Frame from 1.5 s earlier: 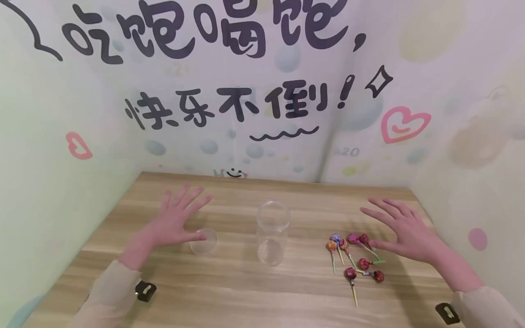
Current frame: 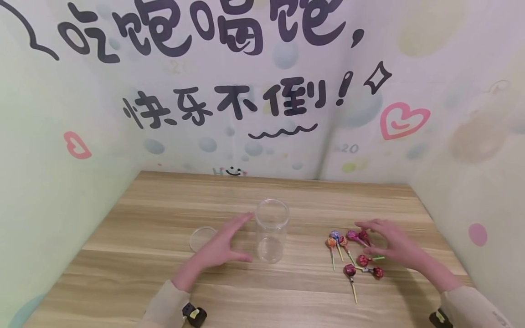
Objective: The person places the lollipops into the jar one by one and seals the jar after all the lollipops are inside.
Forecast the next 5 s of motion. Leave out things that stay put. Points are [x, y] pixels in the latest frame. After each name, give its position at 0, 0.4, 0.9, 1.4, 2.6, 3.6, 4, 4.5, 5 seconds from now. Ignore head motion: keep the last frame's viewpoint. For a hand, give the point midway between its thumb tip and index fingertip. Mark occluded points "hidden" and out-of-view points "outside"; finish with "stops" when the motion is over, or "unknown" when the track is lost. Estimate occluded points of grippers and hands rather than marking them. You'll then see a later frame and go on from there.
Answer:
pink lollipop: [353, 236] [353, 236] [353, 236] [353, 236] [352, 232] [299, 194] [277, 203] [266, 216] [265, 220]
left hand: [252, 236] [256, 240] [262, 241] stops
right hand: [358, 237] [358, 241] [360, 246] [360, 243] [361, 234] [308, 192] [288, 201] [276, 211] [273, 214]

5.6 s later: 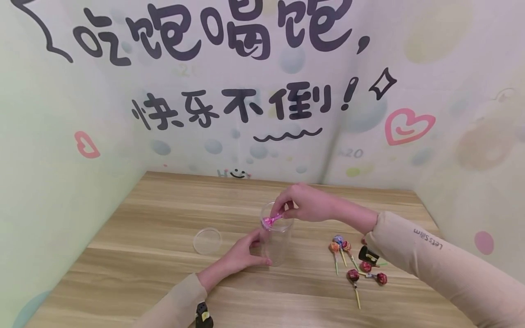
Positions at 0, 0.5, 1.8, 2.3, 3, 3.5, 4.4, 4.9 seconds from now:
pink lollipop: [267, 222] [266, 233] [269, 248] stops
red lollipop with green stick: [363, 241] [363, 241] [363, 241] [363, 241] [363, 241] [367, 241] [367, 237] [361, 211]
right hand: [276, 217] [274, 216] [333, 197] [367, 212] [373, 235] [370, 247] [373, 240] [368, 215]

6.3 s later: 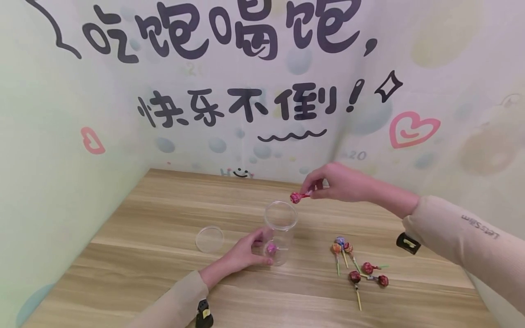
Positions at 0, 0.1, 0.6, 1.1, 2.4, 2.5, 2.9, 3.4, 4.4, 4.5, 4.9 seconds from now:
red lollipop with green stick: [296, 198] [292, 201] [275, 214] [273, 219] [271, 220] [271, 220] [271, 216] [273, 222] [279, 241] stops
right hand: [305, 196] [300, 199] [284, 211] [280, 216] [277, 217] [276, 216] [279, 213] [278, 213] [302, 204] [308, 206] [331, 223]

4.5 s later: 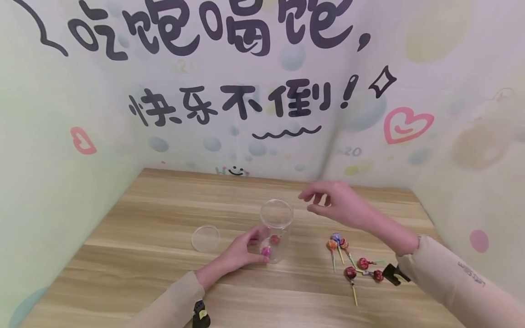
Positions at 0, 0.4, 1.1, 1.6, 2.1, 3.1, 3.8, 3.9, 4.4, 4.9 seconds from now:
dark red lollipop with yellow stick: [350, 273] [350, 273] [350, 273] [350, 273] [352, 273] [349, 265] [333, 228] [329, 222] [306, 198] [281, 201]
right hand: [303, 204] [326, 220] [350, 256] [352, 271] [352, 276] [355, 272] [339, 234] [337, 228] [315, 203] [291, 202]

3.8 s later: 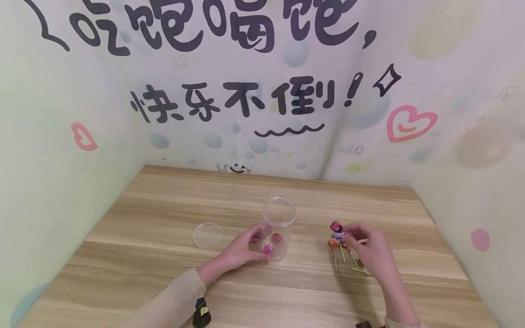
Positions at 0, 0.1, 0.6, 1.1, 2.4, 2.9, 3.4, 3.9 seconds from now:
dark red lollipop with yellow stick: [336, 227] [333, 221] [310, 197] [285, 199] [270, 211] [272, 213] [270, 219] [271, 220]
right hand: [342, 232] [339, 227] [318, 201] [295, 201] [280, 210] [280, 211] [278, 215] [278, 214]

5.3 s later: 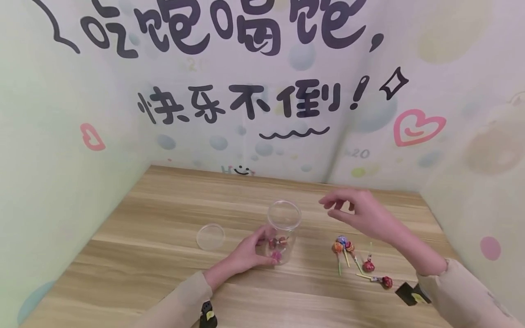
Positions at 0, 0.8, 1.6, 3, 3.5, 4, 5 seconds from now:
red lollipop with green stick: [368, 265] [368, 265] [366, 261] [368, 261] [364, 250] [345, 225] [303, 200]
right hand: [323, 208] [345, 242] [366, 254] [372, 262] [368, 251] [351, 226] [310, 200]

